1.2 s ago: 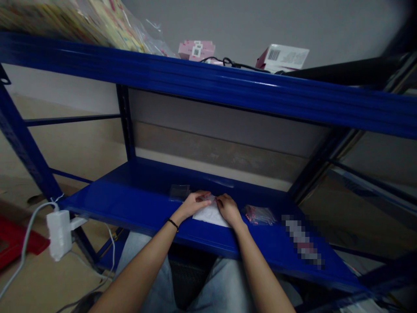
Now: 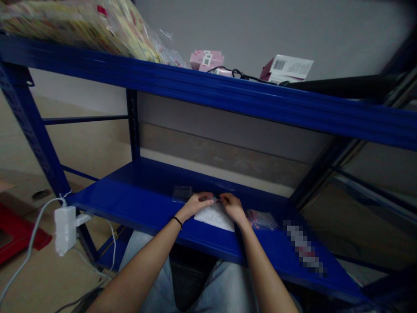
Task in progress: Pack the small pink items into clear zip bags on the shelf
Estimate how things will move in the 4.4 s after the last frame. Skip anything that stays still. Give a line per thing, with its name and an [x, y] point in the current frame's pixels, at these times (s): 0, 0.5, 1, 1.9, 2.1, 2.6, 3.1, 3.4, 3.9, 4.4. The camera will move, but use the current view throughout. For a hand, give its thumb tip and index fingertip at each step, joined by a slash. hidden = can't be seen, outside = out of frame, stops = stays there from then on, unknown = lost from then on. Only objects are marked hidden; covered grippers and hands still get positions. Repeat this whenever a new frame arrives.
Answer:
small clear zip bag: [208, 200] [202, 199] [206, 203] [203, 203] [201, 203] [199, 201] [201, 207] [198, 244] [189, 271] [191, 280]
left hand: [213, 202]/[213, 195] [202, 189]/[208, 188] [208, 196]/[214, 196] [205, 195]/[210, 195] [204, 194]/[209, 195] [198, 190]/[206, 192] [203, 199]/[210, 199] [200, 228]/[202, 231] [191, 254]/[188, 261] [196, 265]/[188, 271]
right hand: [223, 198]/[218, 196] [218, 202]/[214, 204] [218, 189]/[213, 189] [220, 198]/[216, 200] [220, 201]/[217, 203] [218, 196]/[216, 197] [213, 203]/[209, 203] [208, 229]/[208, 233] [203, 255]/[205, 263] [198, 265]/[202, 273]

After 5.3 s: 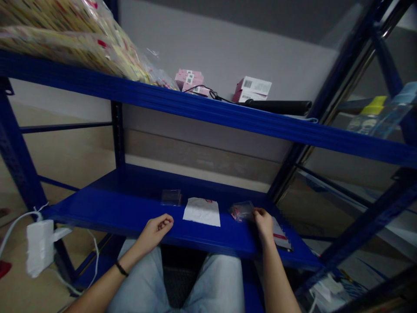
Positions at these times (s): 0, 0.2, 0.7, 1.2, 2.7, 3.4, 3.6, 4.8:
small clear zip bag: hidden hidden hidden [196, 200] [194, 208] stops
left hand: [173, 223]/[173, 226] [172, 214]/[174, 211] [179, 210]/[182, 197] [194, 201]/[196, 193] [199, 208]/[200, 203] stops
right hand: [254, 211]/[253, 210] [258, 212]/[256, 211] [250, 205]/[250, 200] [217, 200]/[211, 194] [216, 202]/[212, 200] [211, 198]/[210, 200] [206, 198]/[204, 199] [211, 202]/[208, 203]

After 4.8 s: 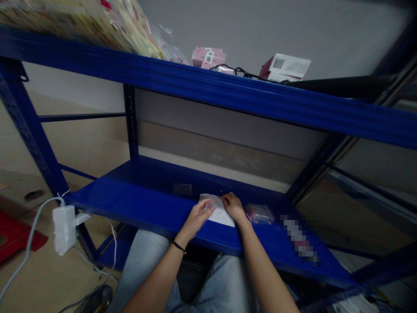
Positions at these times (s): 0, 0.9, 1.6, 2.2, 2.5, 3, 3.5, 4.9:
small clear zip bag: [208, 207] [207, 207] [207, 206] [208, 208] [205, 206] [204, 207] [203, 207] [191, 273]
left hand: [214, 208]/[214, 202] [213, 208]/[214, 202] [213, 208]/[214, 202] [214, 209]/[214, 201] [206, 201]/[210, 200] [203, 199]/[208, 199] [203, 199]/[209, 199] [194, 260]/[194, 269]
right hand: [224, 199]/[221, 199] [222, 199]/[219, 199] [227, 194]/[225, 195] [223, 193]/[219, 193] [234, 196]/[230, 194] [228, 199]/[224, 198] [223, 193]/[222, 190] [205, 270]/[206, 273]

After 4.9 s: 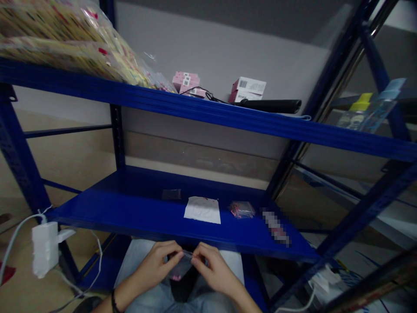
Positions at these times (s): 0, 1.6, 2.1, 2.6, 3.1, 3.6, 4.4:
small clear zip bag: [180, 266] [241, 206] stops
small clear zip bag: [171, 194] [171, 194] [177, 193] [181, 192] [198, 192] [198, 194] [198, 197]
left hand: [183, 253]/[183, 261] [178, 222]/[171, 235] [180, 201]/[179, 188] [186, 198]/[186, 191] [202, 194]/[204, 192] [201, 196]/[203, 194] [202, 199]/[204, 198]
right hand: [193, 260]/[194, 264] [248, 197]/[252, 202] [252, 199]/[256, 202] [221, 198]/[216, 195] [218, 197]/[214, 197] [226, 194]/[222, 192] [222, 204]/[220, 202]

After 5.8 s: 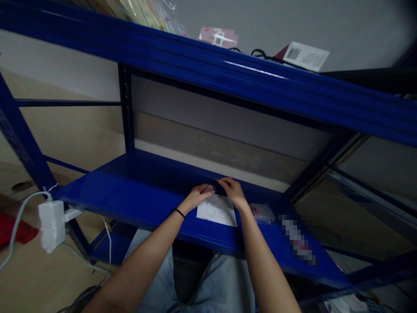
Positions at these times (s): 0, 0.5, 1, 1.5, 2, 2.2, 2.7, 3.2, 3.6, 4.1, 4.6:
small clear zip bag: [209, 190] [209, 190] [214, 191] [237, 275] [224, 303] [217, 297] outside [253, 312] [297, 229] [274, 231] [274, 231]
left hand: [214, 192]/[214, 191] [213, 192]/[215, 190] [215, 192]/[216, 191] [218, 240]/[219, 247] [203, 261]/[202, 268] [201, 256]/[196, 265] [205, 267]/[200, 278] [200, 251]/[182, 261] [188, 228]/[177, 240] [186, 229]/[174, 240] [188, 231]/[175, 243]
right hand: [219, 182]/[216, 184] [221, 195]/[220, 197] [220, 187]/[215, 186] [225, 245]/[223, 247] [215, 260]/[212, 269] [211, 257]/[210, 268] [205, 267]/[205, 274] [231, 249]/[231, 258] [275, 207]/[272, 211] [276, 210]/[278, 204] [252, 207]/[249, 203]

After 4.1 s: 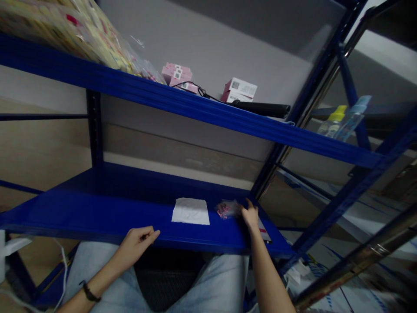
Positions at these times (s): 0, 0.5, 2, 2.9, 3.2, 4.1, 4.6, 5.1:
small clear zip bag: [229, 208] [229, 208] [229, 208] [229, 208] [229, 208] [234, 212] [169, 221] [164, 221]
left hand: [159, 232]/[147, 246] [162, 234]/[148, 248] [159, 241]/[144, 252] [159, 241]/[144, 253] [159, 238]/[144, 249] [166, 229]/[160, 239] [189, 220]/[190, 220] [179, 220]/[184, 220]
right hand: [240, 204]/[243, 200] [222, 205]/[220, 202] [220, 208]/[221, 203] [218, 209]/[221, 202] [229, 200]/[230, 195] [238, 207]/[237, 207] [186, 223]/[185, 224] [182, 224]/[175, 222]

